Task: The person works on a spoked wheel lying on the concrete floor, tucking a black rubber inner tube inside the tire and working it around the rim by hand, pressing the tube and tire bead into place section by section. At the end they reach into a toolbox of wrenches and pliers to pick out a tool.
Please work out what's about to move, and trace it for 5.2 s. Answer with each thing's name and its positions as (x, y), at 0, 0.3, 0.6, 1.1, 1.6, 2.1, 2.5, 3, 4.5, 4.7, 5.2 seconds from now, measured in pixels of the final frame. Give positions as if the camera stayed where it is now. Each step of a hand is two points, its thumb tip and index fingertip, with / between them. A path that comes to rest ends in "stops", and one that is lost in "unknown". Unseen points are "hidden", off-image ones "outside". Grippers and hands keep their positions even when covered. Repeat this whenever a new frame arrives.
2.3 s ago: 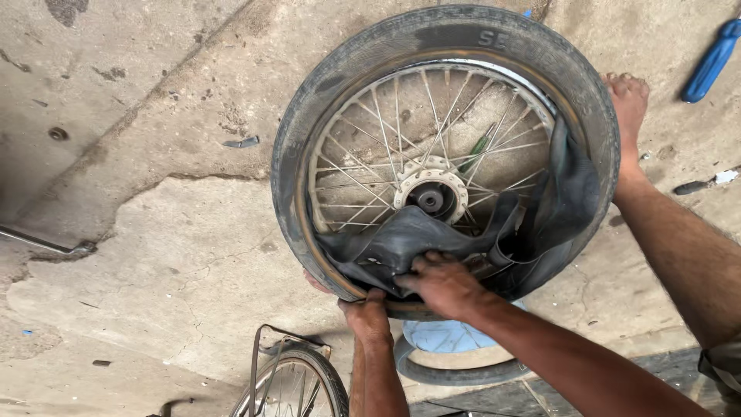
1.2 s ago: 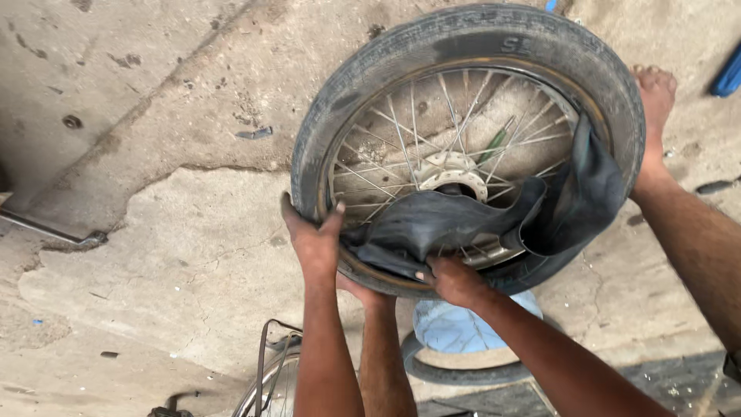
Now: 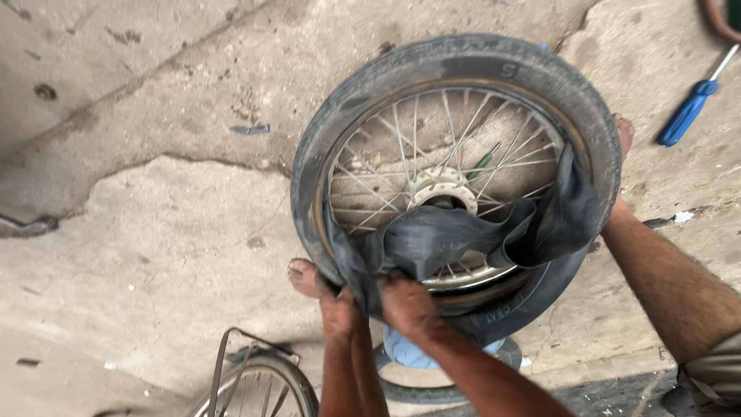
black rubber inner tube: (457, 234) (463, 234) (509, 235) (500, 246) (468, 261) (456, 275) (455, 287) (450, 290) (456, 244) (457, 241) (446, 283)
left hand: (335, 271)/(316, 262) (351, 281)/(347, 284) (383, 296)/(380, 280) (410, 268)/(412, 258) (352, 251)/(293, 260) (334, 270)/(302, 260) (342, 266)/(304, 257) (361, 242)/(365, 233) (386, 261)/(385, 250) (365, 272)/(346, 255) (342, 245)/(299, 251)
right hand: (388, 295)/(385, 284) (433, 287)/(425, 267) (429, 245)/(423, 228) (405, 288)/(414, 236) (419, 226)/(407, 214) (417, 232)/(409, 219) (441, 257)/(435, 246) (441, 272)/(440, 273) (367, 284)/(374, 254) (339, 258)/(352, 223) (422, 310)/(416, 291)

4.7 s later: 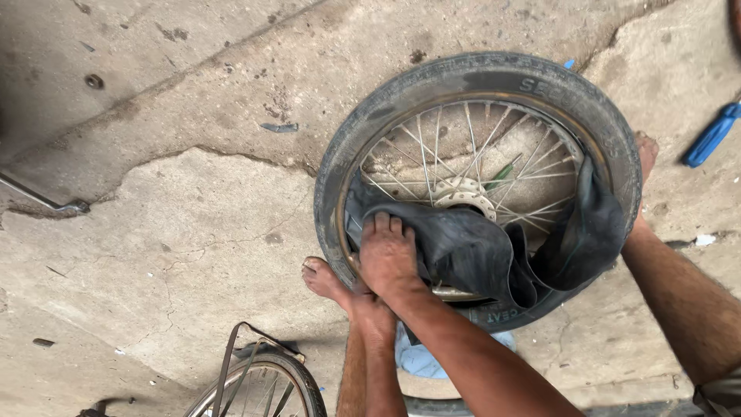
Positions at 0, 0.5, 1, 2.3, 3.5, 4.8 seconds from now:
black rubber inner tube: (475, 249) (462, 290) (434, 243) (486, 316) (473, 308) (507, 292)
left hand: (380, 274)/(363, 256) (360, 245)/(317, 248) (366, 261)/(318, 261) (439, 308)/(441, 295) (397, 301)/(421, 286) (430, 246)/(397, 238)
right hand: (357, 258)/(372, 224) (437, 314)/(431, 295) (437, 274)/(455, 257) (431, 305)/(430, 275) (494, 328)/(491, 324) (452, 236)/(454, 227)

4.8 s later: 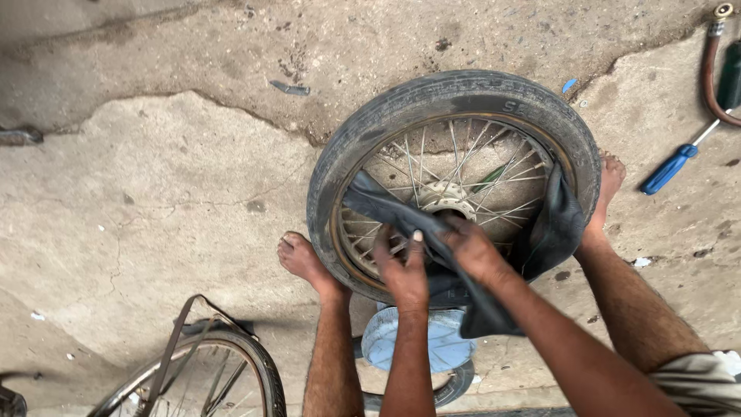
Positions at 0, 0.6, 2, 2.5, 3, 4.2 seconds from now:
spoked wheel with worn tire: (453, 192) (452, 195) (446, 231) (444, 233) (448, 231) (446, 218)
black rubber inner tube: (480, 290) (465, 263) (475, 296) (468, 298) (463, 297) (468, 283)
left hand: (416, 238)/(382, 227) (369, 260)/(361, 234) (327, 276)/(283, 242) (326, 276)/(286, 245) (332, 284)/(285, 248) (326, 261)/(290, 239)
right hand: (435, 232)/(436, 225) (518, 166)/(551, 127) (353, 289)/(344, 254) (339, 279)/(326, 254) (340, 288)/(332, 293) (344, 272)/(336, 242)

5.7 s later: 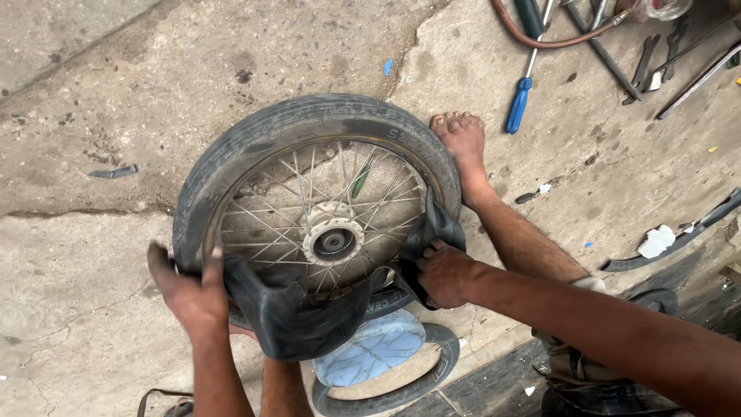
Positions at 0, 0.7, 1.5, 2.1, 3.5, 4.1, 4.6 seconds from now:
spoked wheel with worn tire: (320, 218) (335, 210) (346, 212) (352, 208) (346, 219) stops
black rubber inner tube: (336, 321) (346, 297) (411, 285) (408, 272) (406, 280) (401, 281) (409, 273)
left hand: (218, 250)/(151, 241) (300, 325)/(292, 313) (340, 329)/(333, 315) (277, 316)/(239, 320) (261, 288)/(198, 304) (247, 306)/(198, 305) (248, 303)/(200, 304)
right hand: (432, 305)/(432, 283) (458, 252)/(428, 219) (311, 314)/(310, 279) (334, 308)/(336, 302) (277, 324)/(270, 325) (274, 344)/(266, 332) (257, 312)/(243, 291)

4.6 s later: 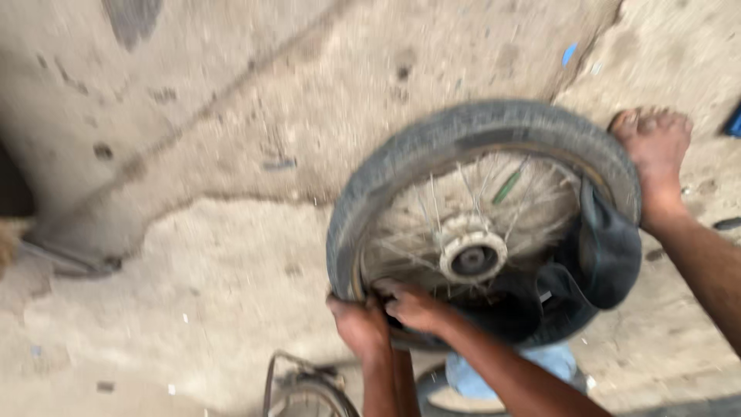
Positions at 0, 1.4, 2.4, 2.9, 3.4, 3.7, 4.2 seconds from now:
spoked wheel with worn tire: (482, 229) (468, 221) (476, 219) (478, 215) (454, 221) (455, 223) (458, 226)
black rubber inner tube: (550, 295) (493, 323) (507, 315) (489, 298) (508, 259) (526, 265) (492, 275)
left hand: (372, 297)/(330, 290) (437, 346)/(437, 331) (429, 326)/(425, 309) (449, 339)/(443, 344) (500, 309)/(461, 285) (501, 293)/(491, 231) (460, 301)/(450, 293)
right hand: (379, 307)/(366, 283) (525, 382)/(524, 341) (480, 298)/(487, 288) (458, 277)/(450, 258) (643, 244)/(655, 240) (590, 303)/(582, 296) (526, 264)/(516, 256)

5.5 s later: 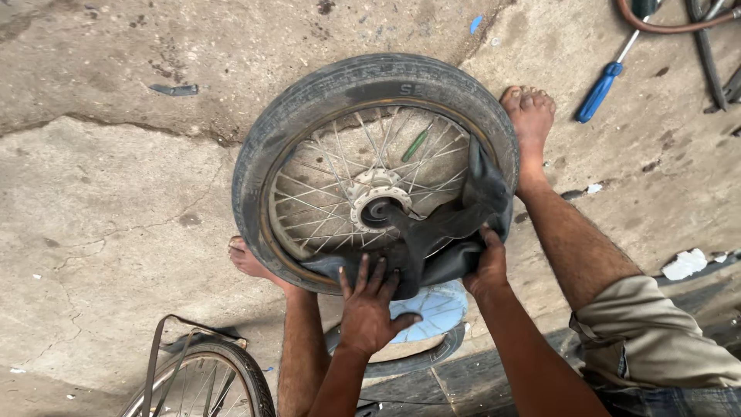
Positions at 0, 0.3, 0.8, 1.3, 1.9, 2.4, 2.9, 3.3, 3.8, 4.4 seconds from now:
spoked wheel with worn tire: (375, 183) (372, 182) (376, 185) (383, 180) (389, 180) (395, 189) (399, 190) (401, 189) (402, 196) (399, 186)
black rubber inner tube: (428, 246) (430, 247) (433, 255) (447, 258) (463, 238) (470, 257) (463, 264) (465, 262) (463, 262) (443, 246)
left hand: (409, 310)/(394, 274) (427, 273)/(403, 244) (414, 311)/(402, 293) (257, 229)/(249, 234) (358, 286)/(337, 296) (366, 300)/(365, 312) (368, 297)/(346, 300) (365, 300)/(347, 292) (361, 299)/(355, 301) (284, 245)/(274, 250)
right hand: (486, 229)/(470, 224) (451, 277)/(439, 262) (475, 262)/(472, 254) (373, 280)/(373, 261) (386, 259)/(377, 254) (392, 302)/(394, 300) (378, 306)/(371, 288) (372, 303)/(374, 290) (354, 316)/(348, 305) (308, 304)/(310, 281)

